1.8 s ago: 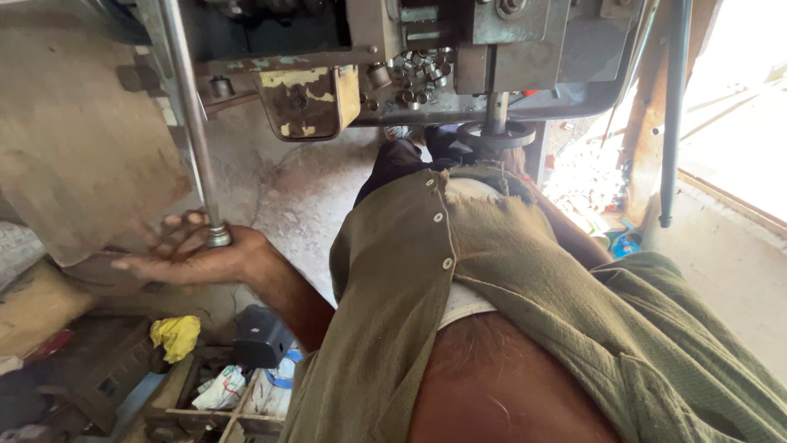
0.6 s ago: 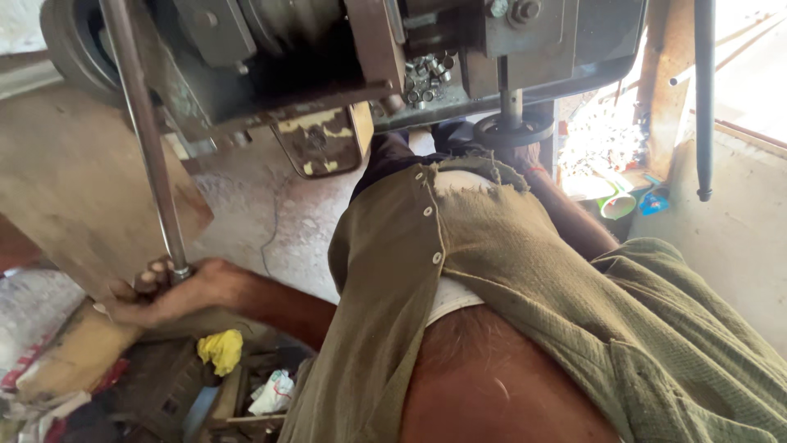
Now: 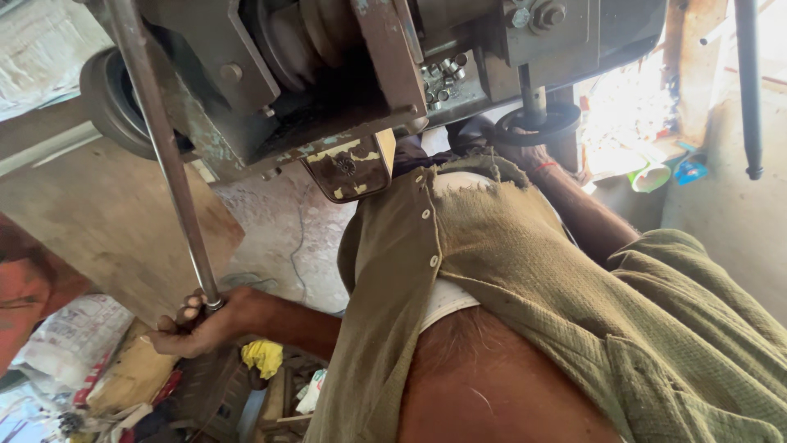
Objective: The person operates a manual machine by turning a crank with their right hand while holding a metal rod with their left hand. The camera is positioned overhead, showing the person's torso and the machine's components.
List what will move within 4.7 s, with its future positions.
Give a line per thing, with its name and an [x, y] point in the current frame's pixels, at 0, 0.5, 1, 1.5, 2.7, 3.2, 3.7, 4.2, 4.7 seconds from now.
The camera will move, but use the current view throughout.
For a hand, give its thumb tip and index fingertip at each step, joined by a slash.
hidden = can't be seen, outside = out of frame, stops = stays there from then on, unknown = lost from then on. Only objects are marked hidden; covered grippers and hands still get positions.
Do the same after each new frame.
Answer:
long steel lever rod: [166, 153] [152, 150] [151, 151] [153, 152] [154, 166] [153, 168] [157, 169] [166, 173] [169, 170]
black crank handwheel: [537, 123] [533, 123] [532, 124] [532, 125] [531, 124] [529, 126] [529, 126] [520, 127] [536, 128]
left hand: [150, 343]/[163, 318] [137, 332]/[155, 314] [138, 328]/[155, 312] [137, 330]/[156, 313] [140, 332]/[157, 319] [139, 334]/[154, 318] [133, 334]/[155, 319] [157, 329]/[179, 317] [141, 332]/[153, 313]
right hand: [486, 133]/[490, 131] [548, 132]/[538, 131] [560, 144]/[554, 146] [519, 144]/[512, 161] [603, 106]/[561, 139] [598, 104]/[560, 139] [539, 130]/[530, 137] [520, 137]/[520, 129] [550, 137]/[540, 130]

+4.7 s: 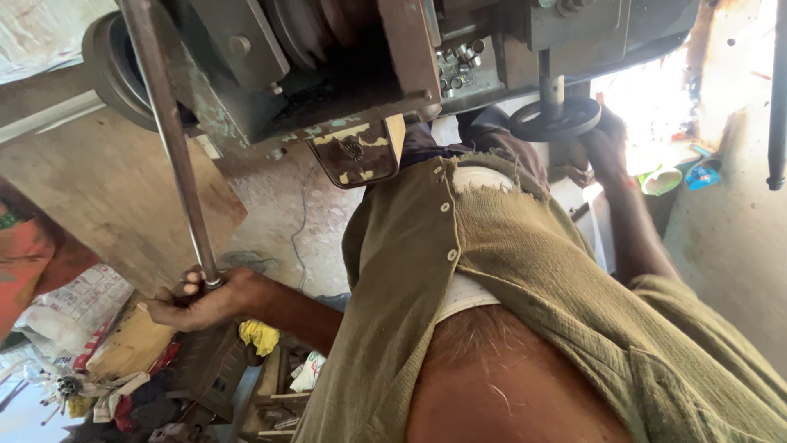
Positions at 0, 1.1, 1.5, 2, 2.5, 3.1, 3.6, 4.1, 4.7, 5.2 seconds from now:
right hand: [568, 130]/[558, 122] [631, 98]/[584, 135] [607, 100]/[576, 123] [574, 135]/[561, 143] [523, 127]/[526, 119] [554, 133]/[542, 145] [629, 107]/[581, 143] [619, 102]/[576, 119] [555, 144]/[544, 143] [526, 129]/[526, 121]

